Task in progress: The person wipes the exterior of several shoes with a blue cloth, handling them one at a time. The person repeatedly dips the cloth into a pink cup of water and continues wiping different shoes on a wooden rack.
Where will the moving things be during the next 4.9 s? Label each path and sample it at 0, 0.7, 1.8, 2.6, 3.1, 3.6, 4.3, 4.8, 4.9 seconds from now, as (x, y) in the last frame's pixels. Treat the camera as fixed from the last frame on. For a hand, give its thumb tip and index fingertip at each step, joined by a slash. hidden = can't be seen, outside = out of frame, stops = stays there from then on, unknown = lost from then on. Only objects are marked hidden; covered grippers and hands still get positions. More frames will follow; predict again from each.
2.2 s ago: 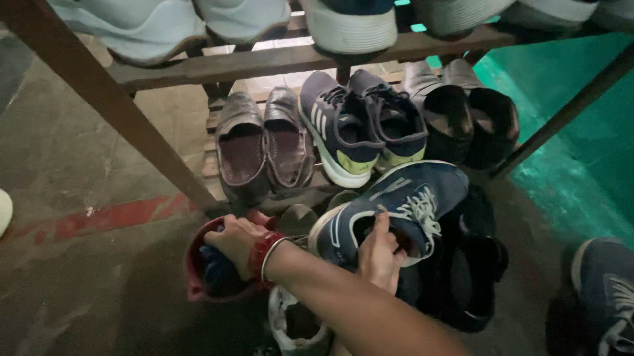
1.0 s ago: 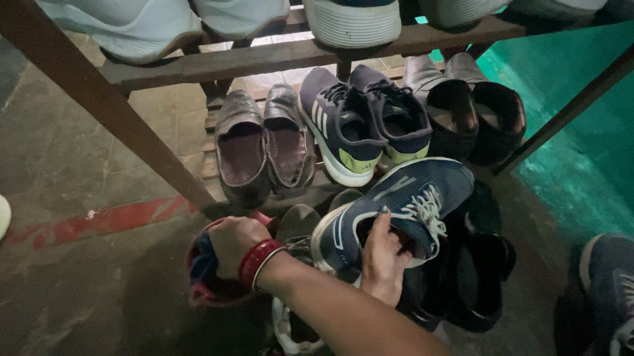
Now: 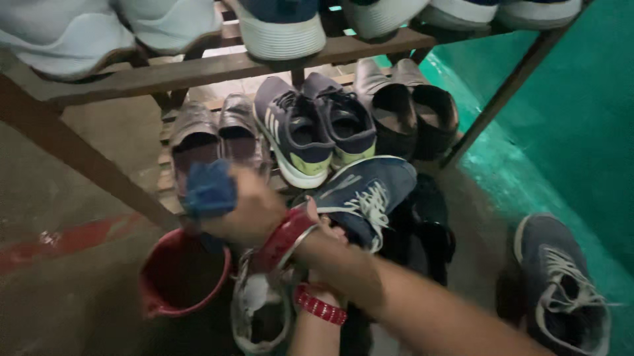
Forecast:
blue cloth: (210, 191) (327, 235) (315, 237) (365, 221) (414, 195) (445, 167) (388, 209) (351, 229) (359, 226)
navy sneaker with white laces: (355, 203) (357, 215) (354, 218) (341, 221) (348, 214) (345, 216) (332, 226) (340, 220) (334, 219)
left hand: (307, 205)/(326, 216) (335, 236)/(338, 225) (339, 236)/(349, 228) (336, 216)/(354, 211) (328, 213)/(349, 207) (388, 222)/(369, 236) (349, 203)/(339, 218) (307, 185)/(326, 189) (312, 190)/(329, 193)
right hand: (202, 220)/(211, 178) (344, 224)/(311, 203) (331, 219)/(308, 209) (373, 207)/(352, 182) (427, 198)/(403, 171) (441, 163)/(456, 133) (404, 210)/(384, 179) (357, 232)/(335, 195) (372, 229)/(343, 201)

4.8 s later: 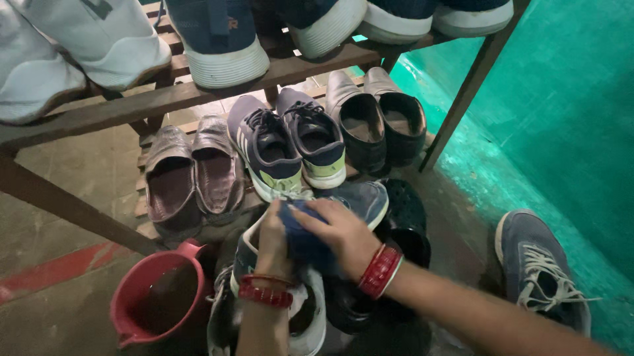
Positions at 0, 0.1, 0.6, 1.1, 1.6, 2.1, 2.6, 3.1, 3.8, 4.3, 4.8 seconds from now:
blue cloth: (307, 235) (316, 232) (354, 204) (355, 218) (369, 199) (331, 248) (354, 210) (345, 230) (337, 186) (275, 246) (319, 198)
navy sneaker with white laces: (307, 227) (301, 227) (306, 230) (304, 231) (306, 231) (306, 226) (301, 227) (297, 221) (307, 230) (307, 219) (295, 234)
left hand: (273, 197)/(292, 199) (278, 201)/(296, 203) (303, 212)/(314, 215) (295, 212)/(299, 219) (321, 229)/(304, 224) (311, 225)/(309, 216) (310, 221)/(306, 221) (316, 228)/(296, 228) (292, 204)/(295, 212) (262, 194)/(269, 193) (274, 203)/(284, 210)
right hand: (315, 238)/(289, 205) (330, 234)/(299, 209) (365, 199)/(346, 173) (367, 220)/(334, 196) (388, 203)/(364, 174) (347, 270)/(319, 228) (372, 229)/(356, 191) (338, 234)/(345, 202) (338, 186)/(342, 160) (281, 264)/(263, 225) (333, 202)/(318, 181)

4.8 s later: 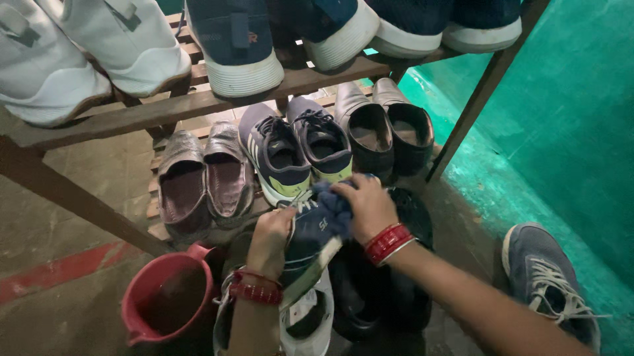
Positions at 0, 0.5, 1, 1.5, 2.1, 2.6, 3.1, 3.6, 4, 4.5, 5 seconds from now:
blue cloth: (335, 206) (291, 251) (384, 192) (338, 234) (357, 191) (322, 227) (321, 260) (349, 208) (352, 210) (309, 279) (346, 239)
navy sneaker with white laces: (310, 240) (318, 227) (319, 234) (317, 234) (319, 233) (318, 229) (316, 226) (316, 238) (314, 237) (320, 228) (313, 240)
left hand: (291, 208)/(300, 216) (270, 198)/(283, 207) (309, 217)/(307, 220) (304, 214)/(302, 222) (304, 213)/(303, 217) (300, 214)/(301, 222) (299, 210)/(298, 218) (307, 211)/(297, 224) (298, 236)/(295, 247) (283, 212)/(294, 240) (277, 217)/(291, 242)
right hand: (349, 210)/(335, 189) (307, 265)/(282, 235) (400, 191)/(379, 177) (356, 255)/(333, 231) (372, 183)/(367, 180) (333, 278)/(324, 235) (327, 263)/(322, 257) (368, 214)/(358, 204) (367, 220)/(352, 204) (325, 307)/(290, 273) (349, 238)/(337, 224)

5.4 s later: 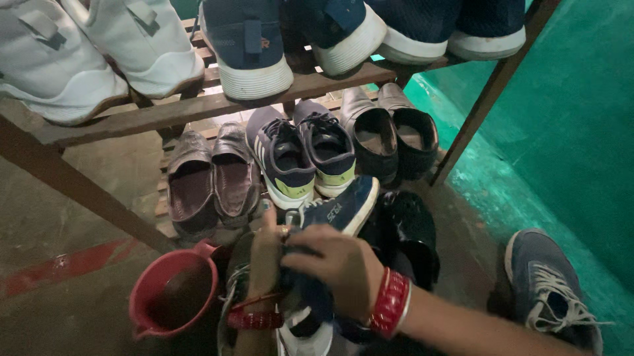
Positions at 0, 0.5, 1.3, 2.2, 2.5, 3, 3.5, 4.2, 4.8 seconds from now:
blue cloth: (307, 285) (329, 220) (364, 170) (311, 238) (355, 187) (310, 290) (345, 206) (309, 238) (334, 222)
navy sneaker with white laces: (319, 227) (311, 252) (339, 225) (334, 256) (335, 240) (336, 225) (314, 239) (311, 255) (325, 257)
left hand: (285, 221)/(293, 228) (297, 230)/(295, 243) (322, 219)/(334, 191) (245, 213)/(293, 180) (247, 211)/(285, 182) (229, 209)/(276, 178) (241, 207)/(277, 183) (245, 203)/(272, 179) (292, 195)/(290, 173)
right hand: (311, 283)/(289, 259) (342, 209)/(329, 198) (357, 174)/(347, 152) (318, 225)/(308, 208) (347, 186)/(349, 169) (330, 275)/(300, 261) (335, 216)/(327, 183) (337, 234)/(302, 203) (328, 227)/(318, 177)

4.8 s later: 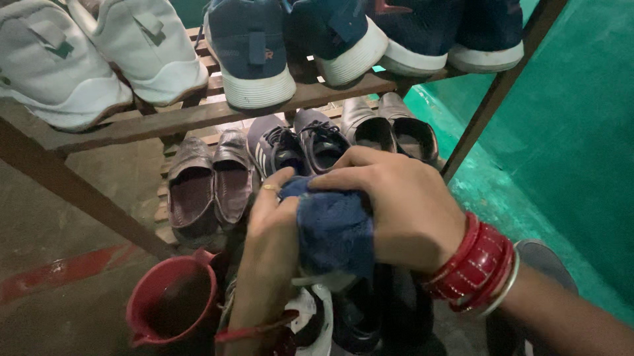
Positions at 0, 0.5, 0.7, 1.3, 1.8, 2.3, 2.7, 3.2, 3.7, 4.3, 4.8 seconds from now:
blue cloth: (333, 227) (358, 196) (360, 194) (345, 175) (336, 221) (340, 167) (350, 188) (328, 192) (351, 150) (300, 204) (341, 235)
navy sneaker with white laces: (325, 262) (345, 233) (347, 234) (332, 227) (328, 201) (330, 223) (318, 218) (319, 229) (325, 208) (321, 250) (315, 230)
left hand: (292, 201)/(290, 179) (329, 224)/(327, 214) (329, 218)/(321, 231) (320, 186)/(324, 200) (296, 185)/(310, 190) (312, 197)/(324, 199) (291, 200)/(302, 202) (291, 200)/(311, 206) (340, 190)/(336, 188) (280, 197)/(282, 198) (291, 199)/(295, 192)
right hand: (327, 232)/(317, 183) (346, 210)/(340, 171) (347, 203)/(340, 163) (344, 192)/(336, 150) (323, 276)/(301, 252) (348, 172)/(337, 141) (324, 240)/(311, 208) (341, 213)/(323, 181) (365, 161)/(354, 125) (318, 228)/(297, 193) (336, 315)/(312, 296)

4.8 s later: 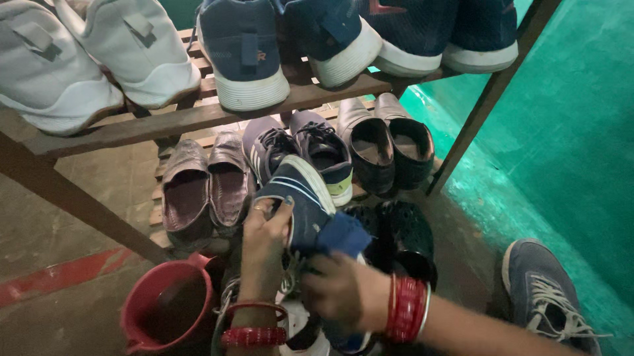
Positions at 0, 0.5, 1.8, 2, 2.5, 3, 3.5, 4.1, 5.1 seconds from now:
blue cloth: (339, 237) (309, 161) (316, 179) (299, 190) (334, 256) (427, 195) (543, 165) (557, 187) (568, 184)
navy sneaker with white laces: (312, 232) (326, 257) (324, 258) (315, 259) (310, 245) (336, 215) (431, 269) (505, 288) (499, 294)
navy sneaker with white laces: (547, 297) (547, 297) (547, 297) (547, 297) (547, 297) (547, 297) (547, 297) (547, 297) outside
left hand: (288, 201)/(292, 195) (293, 204)/(296, 198) (287, 209)/(287, 196) (272, 212)/(279, 202) (273, 204)/(269, 222) (334, 183)/(345, 187) outside/(479, 320) (483, 355)/(495, 349) outside
right hand: (333, 318)/(310, 299) (326, 173)/(311, 139) (323, 186)/(309, 155) (313, 210)/(298, 174) (343, 308)/(318, 278) (420, 208)/(422, 164) (560, 157)/(544, 129) (567, 179)/(557, 156) (578, 175)/(574, 148)

